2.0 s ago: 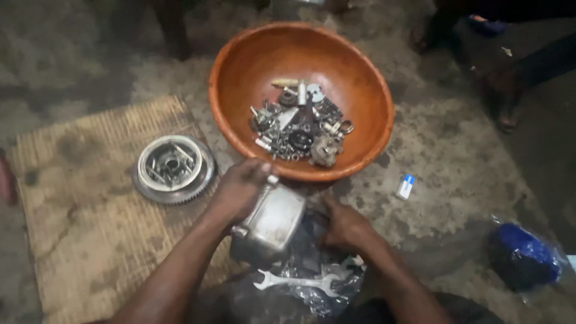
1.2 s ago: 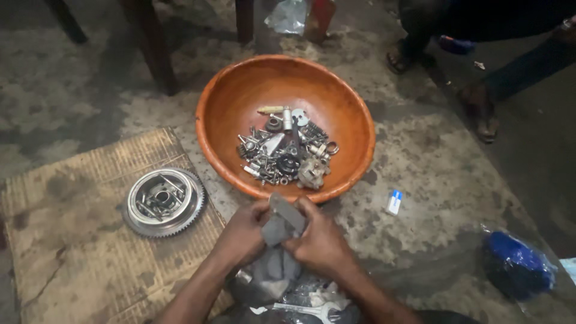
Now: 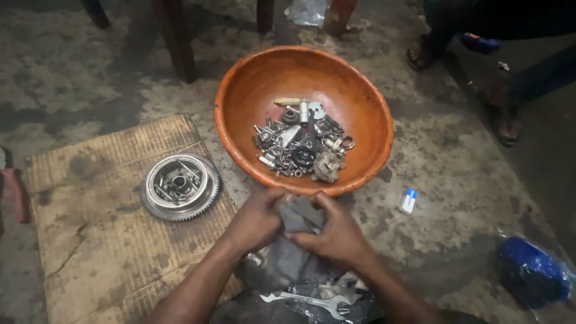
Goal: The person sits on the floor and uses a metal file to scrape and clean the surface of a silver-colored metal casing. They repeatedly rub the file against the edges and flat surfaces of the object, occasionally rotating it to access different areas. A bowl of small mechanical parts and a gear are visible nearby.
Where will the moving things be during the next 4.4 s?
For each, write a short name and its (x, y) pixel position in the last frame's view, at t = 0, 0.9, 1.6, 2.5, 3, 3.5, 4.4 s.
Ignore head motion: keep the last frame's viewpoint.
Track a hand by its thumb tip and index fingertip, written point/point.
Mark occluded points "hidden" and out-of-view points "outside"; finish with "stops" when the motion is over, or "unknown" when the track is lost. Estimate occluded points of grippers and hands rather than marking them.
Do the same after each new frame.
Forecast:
silver metal engine casing: (268, 257) (282, 245) stops
flat metal file blade: (304, 214) (340, 211) (328, 196) (321, 200) (319, 203) (318, 209) (313, 202)
dark grey cloth: (293, 243) (324, 250) hidden hidden hidden hidden hidden
right hand: (300, 235)/(310, 197) (347, 186)/(321, 186) (309, 213)/(315, 202) (302, 215)/(306, 204) (301, 217)/(302, 209) stops

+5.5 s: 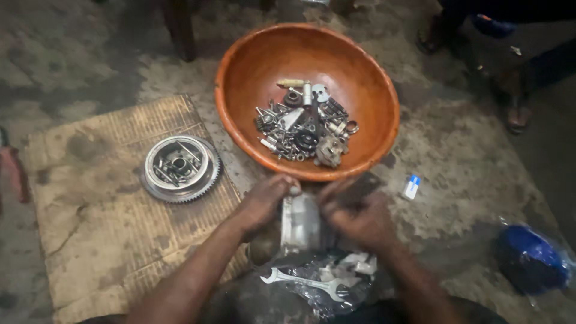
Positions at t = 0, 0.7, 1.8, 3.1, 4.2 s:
silver metal engine casing: (292, 225) (293, 222) (284, 210) (282, 177) (263, 165)
flat metal file blade: (351, 192) (384, 168) (354, 162) (348, 168) (322, 180)
dark grey cloth: hidden (335, 208) (353, 212) (330, 223) (316, 255)
left hand: (287, 180)/(297, 190) (275, 180)/(293, 185) (249, 166)/(262, 170) (212, 150)/(240, 149) (189, 150)/(217, 148)
right hand: (334, 207)/(330, 200) (356, 200)/(353, 194) (366, 168)/(349, 156) (338, 178)/(340, 158) (320, 191)/(320, 167)

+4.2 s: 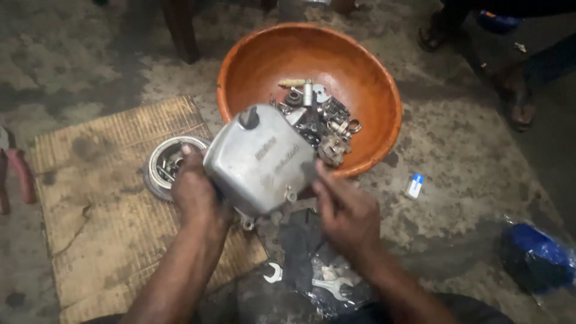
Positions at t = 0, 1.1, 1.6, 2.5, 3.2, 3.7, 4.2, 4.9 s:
silver metal engine casing: (261, 162) (249, 157) (246, 156) (246, 154) (288, 197) (239, 189) (251, 209) (312, 210)
flat metal file blade: (320, 176) (298, 184) (305, 179) (310, 182) (357, 158) (296, 235) (346, 236) (358, 159)
left hand: (186, 148)/(214, 146) (173, 155)/(201, 146) (170, 157)/(202, 146) (172, 154)/(199, 147) (222, 124)/(248, 148) (192, 131)/(213, 148) (194, 134)/(226, 157) (283, 167)/(286, 181)
right hand: (318, 187)/(318, 163) (307, 202)/(300, 177) (308, 189)/(305, 166) (307, 193)/(308, 167) (356, 178)/(354, 153) (312, 255)/(307, 231) (355, 239)/(348, 227) (352, 165)/(336, 152)

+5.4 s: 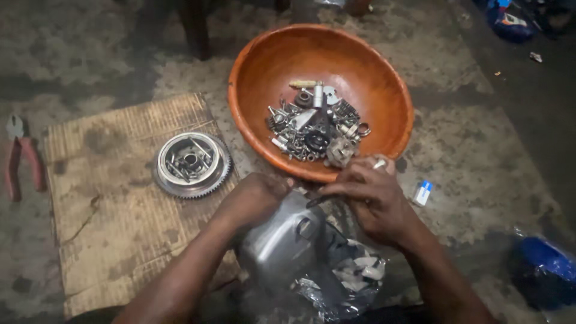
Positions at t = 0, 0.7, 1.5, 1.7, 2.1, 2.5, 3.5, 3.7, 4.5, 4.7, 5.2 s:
silver metal engine casing: (284, 241) (281, 244) (274, 238) (282, 217) (291, 204) (294, 208) (283, 228) (278, 215) (277, 228) (276, 227) (274, 237)
flat metal file blade: (347, 183) (331, 196) (358, 166) (328, 205) (313, 222) (312, 224) (357, 188) (350, 191) (321, 233) (319, 222) (305, 240)
left hand: (292, 183)/(283, 196) (285, 183)/(276, 194) (278, 179)/(275, 187) (265, 157)/(267, 175) (266, 153)/(271, 173) (268, 150)/(270, 175) (293, 189)/(283, 201) (285, 179)/(276, 193) (282, 180)/(263, 203) (286, 185)/(265, 205) (295, 186)/(278, 203)
right hand: (345, 197)/(325, 193) (312, 227)/(297, 218) (349, 175)/(331, 170) (331, 206)/(327, 190) (315, 208)/(317, 189) (311, 219)/(314, 203) (405, 160)/(363, 152) (350, 167)/(338, 159) (329, 250)/(313, 225) (323, 243)/(308, 222) (324, 251)/(303, 231)

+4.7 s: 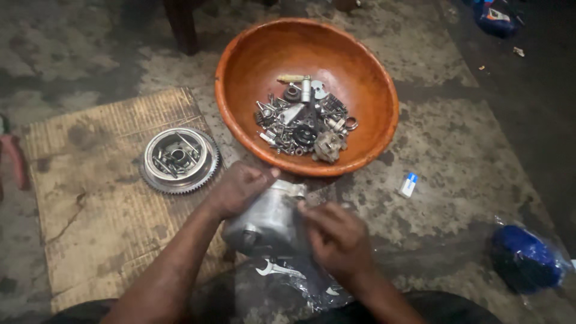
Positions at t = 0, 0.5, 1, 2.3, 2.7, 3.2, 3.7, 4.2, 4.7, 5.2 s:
silver metal engine casing: (265, 221) (264, 230) (270, 227) (272, 225) (280, 217) (312, 222) (258, 170) (281, 164) (281, 162) (251, 150)
flat metal file blade: (308, 214) (294, 231) (300, 228) (302, 221) (353, 199) (332, 210) (307, 222) (307, 200) (314, 212) (304, 185)
left hand: (275, 178)/(255, 199) (284, 179)/(268, 196) (286, 179)/(263, 199) (286, 174)/(266, 198) (278, 166)/(259, 197) (287, 188)/(312, 210) (226, 173)/(255, 153) (251, 165)/(288, 161) (243, 159)/(282, 147) (266, 195)/(254, 171)
right hand: (312, 235)/(297, 214) (313, 242)/(292, 223) (315, 240)/(291, 222) (322, 239)/(295, 214) (358, 198)/(360, 183) (338, 191)/(331, 170) (302, 236)/(301, 204) (297, 214)/(297, 187) (300, 219)/(301, 196) (273, 210)/(278, 194)

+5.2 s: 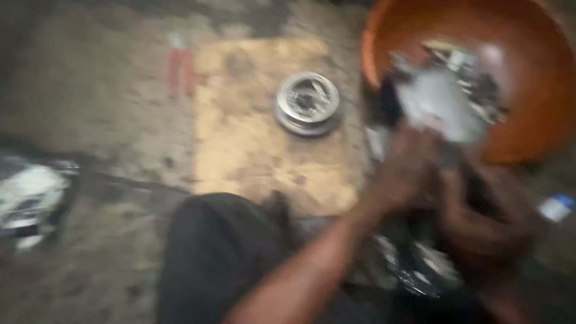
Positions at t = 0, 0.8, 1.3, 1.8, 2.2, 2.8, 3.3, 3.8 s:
silver metal engine casing: (439, 106) (281, 38) (264, 61) (268, 60) (298, 59) (437, 105) (471, 131) (467, 137)
flat metal file blade: (455, 167) (339, 138) (319, 126) (310, 111) (324, 103) (393, 244) stops
dark grey cloth: hidden hidden hidden hidden hidden (405, 223) (470, 212) outside
left hand: (426, 159)/(436, 129) (220, 56)/(294, 42) (190, 56)/(256, 34) (196, 44)/(261, 27) (240, 43)/(286, 34) (425, 110)/(448, 92) (455, 113)/(479, 109) (444, 116)/(469, 112)
right hand: (452, 174)/(467, 161) (297, 142)/(297, 109) (279, 136)/(275, 102) (274, 117)/(271, 87) (300, 125)/(301, 98) (431, 255)/(440, 228) (480, 216)/(512, 218) outside

